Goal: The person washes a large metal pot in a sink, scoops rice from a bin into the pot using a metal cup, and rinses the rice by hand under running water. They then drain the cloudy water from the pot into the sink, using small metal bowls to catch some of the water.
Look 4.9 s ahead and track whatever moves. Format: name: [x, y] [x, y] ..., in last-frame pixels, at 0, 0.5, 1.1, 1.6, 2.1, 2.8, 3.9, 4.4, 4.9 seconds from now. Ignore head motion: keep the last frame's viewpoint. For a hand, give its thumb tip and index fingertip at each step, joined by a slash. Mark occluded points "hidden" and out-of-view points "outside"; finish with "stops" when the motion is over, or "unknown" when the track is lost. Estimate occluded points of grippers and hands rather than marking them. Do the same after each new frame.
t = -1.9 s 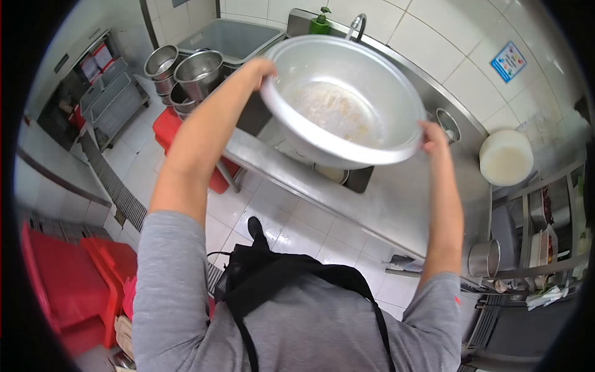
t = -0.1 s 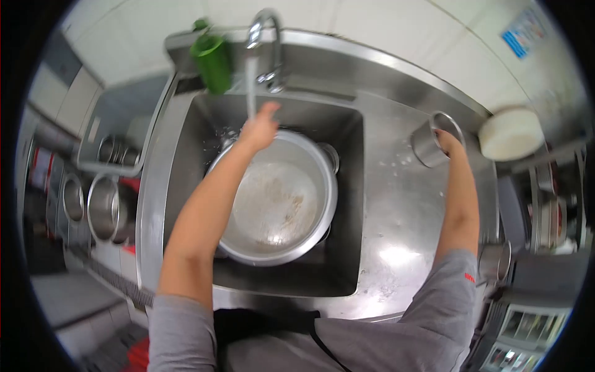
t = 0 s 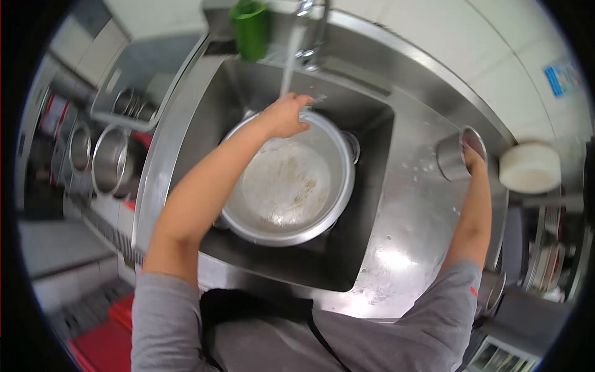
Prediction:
green and gray scrub sponge: hidden [475, 116] [258, 200] [258, 206] [258, 206] [258, 206] [252, 241] [264, 232] [250, 176]
small white scrap: hidden [458, 195] [458, 195] [472, 180] [487, 163] [255, 148] hidden hidden hidden
left hand: [302, 123]/[305, 99] [216, 195]/[206, 192] [219, 183]/[212, 187] [272, 118]/[275, 119] [302, 93]/[299, 97] [242, 165]/[237, 152] [222, 171]/[223, 183] [223, 175]/[215, 169] [225, 177]/[217, 170]
right hand: [463, 148]/[463, 145] [475, 124]/[474, 108] [254, 209]/[254, 204] [474, 196]/[481, 191] [487, 168]/[491, 169] [252, 155]/[253, 148] [254, 253]/[243, 239] [260, 235]/[260, 228] [251, 180]/[255, 175]

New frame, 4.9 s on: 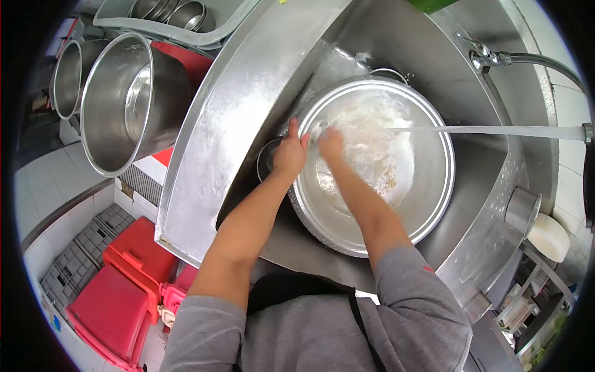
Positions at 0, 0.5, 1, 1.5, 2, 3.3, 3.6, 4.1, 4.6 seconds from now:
green and gray scrub sponge: [323, 132] [333, 139] [349, 209] [346, 103] [310, 181] [367, 121] [359, 146] [358, 154] [335, 149]
left hand: [306, 136]/[291, 121] [298, 157]/[280, 148] [315, 114]/[301, 101] [298, 128]/[283, 127] [298, 191]/[283, 191] [305, 139]/[287, 123] [302, 144]/[288, 125] [304, 146]/[288, 129] [308, 139]/[290, 126]
right hand: [324, 138]/[329, 132] [316, 149]/[323, 145] [355, 219]/[347, 213] [331, 103]/[340, 102] [308, 190]/[310, 176] [356, 124]/[368, 119] [356, 148]/[363, 140] [355, 156]/[357, 148] [321, 145]/[330, 135]

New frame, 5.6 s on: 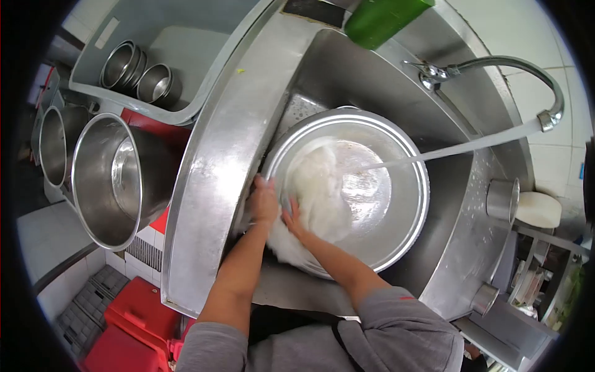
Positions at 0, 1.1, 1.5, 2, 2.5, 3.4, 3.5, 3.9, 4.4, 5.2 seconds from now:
large metal pot: [346, 193] [348, 199] [354, 202] [430, 199] [471, 263] [345, 207] [344, 204] [342, 198] [339, 195] [345, 194]
green and gray scrub sponge: [289, 206] [420, 162] [433, 225] [512, 314] [507, 355] [423, 186] [426, 187] [360, 185] [351, 145] [304, 162]
left hand: [272, 179]/[258, 174] [279, 185]/[261, 181] [270, 179]/[263, 188] [320, 203]/[333, 192] [327, 189]/[346, 170] [271, 197]/[262, 198] [269, 198]/[261, 197] [270, 201]/[251, 188] [271, 198]/[253, 187] [275, 197]/[257, 189]
right hand: [286, 209]/[296, 196] [409, 171]/[422, 153] [420, 229]/[427, 222] [499, 314]/[522, 307] [494, 353]/[514, 351] [416, 190]/[430, 179] [415, 194]/[427, 181] [351, 188]/[358, 181] [339, 144]/[343, 142] [298, 169]/[306, 159]

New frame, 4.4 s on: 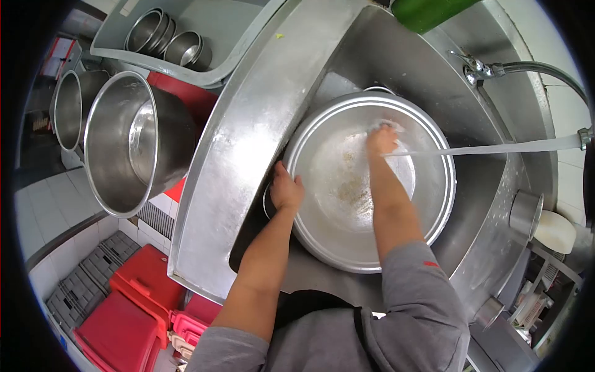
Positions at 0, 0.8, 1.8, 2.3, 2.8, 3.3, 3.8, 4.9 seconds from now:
large metal pot: [369, 181] [375, 181] [375, 182] [376, 182] [378, 184] [380, 189] [395, 178] [497, 367]
green and gray scrub sponge: [385, 131] [336, 142] [363, 224] [406, 137] [311, 184] [442, 118] [461, 237] [525, 324]
left hand: [297, 176]/[279, 162] [302, 175]/[284, 166] [304, 177]/[284, 166] [304, 177]/[284, 166] [296, 164]/[287, 162] [280, 166]/[287, 177] [285, 172]/[290, 179] [504, 281]/[514, 278]
right hand: [373, 129]/[377, 128] [328, 150]/[338, 140] [364, 237]/[353, 229] [390, 145]/[392, 141] [303, 190]/[307, 183] [420, 131]/[435, 118] [453, 229]/[456, 226] [513, 284]/[544, 278]

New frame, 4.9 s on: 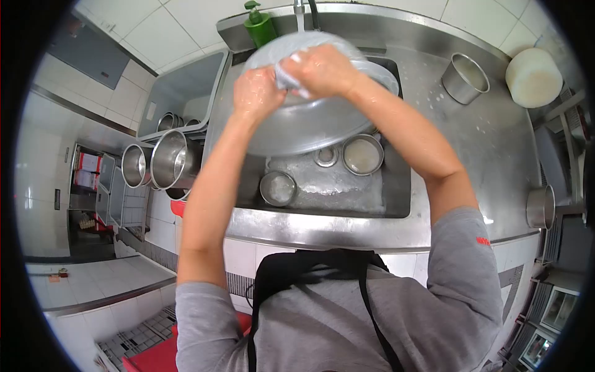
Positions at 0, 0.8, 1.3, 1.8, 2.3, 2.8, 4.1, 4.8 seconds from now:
large metal pot: [311, 100] [290, 94] [312, 124] [310, 139] [324, 157] stops
green and gray scrub sponge: [289, 75] [396, 115] [360, 63] [390, 137] [389, 114] [468, 74] stops
left hand: [277, 87]/[267, 82] [205, 149]/[197, 145] [247, 132]/[240, 127] [250, 152]/[245, 154] [272, 179]/[270, 181] [312, 68]/[315, 71] [320, 85]/[319, 84] [311, 60]/[321, 67]
right hand: [304, 84]/[291, 61] [388, 102]/[388, 98] [346, 78]/[356, 60] [378, 129]/[390, 134] [380, 110]/[396, 101] [380, 53]/[384, 50] [292, 67]/[288, 71] [295, 52]/[292, 57]

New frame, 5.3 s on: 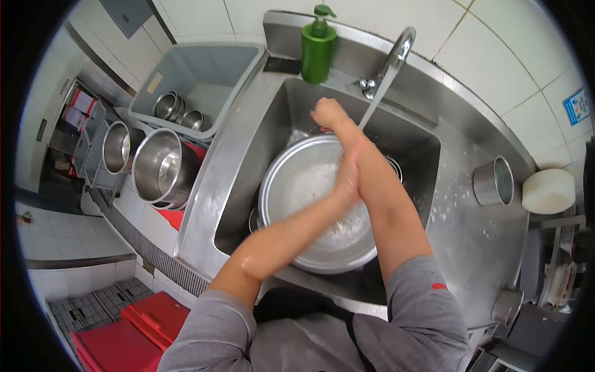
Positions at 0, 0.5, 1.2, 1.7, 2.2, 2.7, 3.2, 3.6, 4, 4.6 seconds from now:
large metal pot: [324, 205] [330, 201] [336, 165] [353, 176] [358, 195] [333, 193] [329, 203] [323, 211] [323, 211] hidden
left hand: [358, 146]/[366, 152] [271, 203]/[268, 203] [254, 214]/[245, 203] [301, 181]/[300, 176] [287, 183]/[287, 177] [253, 201]/[255, 195] [264, 206]/[264, 206] [224, 250]/[218, 238] outside outside
right hand: [316, 115]/[320, 116] [389, 202]/[400, 201] [417, 178]/[420, 180] [471, 292]/[491, 296] [473, 313]/[487, 321] [407, 197]/[417, 198] [387, 188]/[397, 187] [351, 195]/[356, 185] [192, 335]/[187, 333] outside

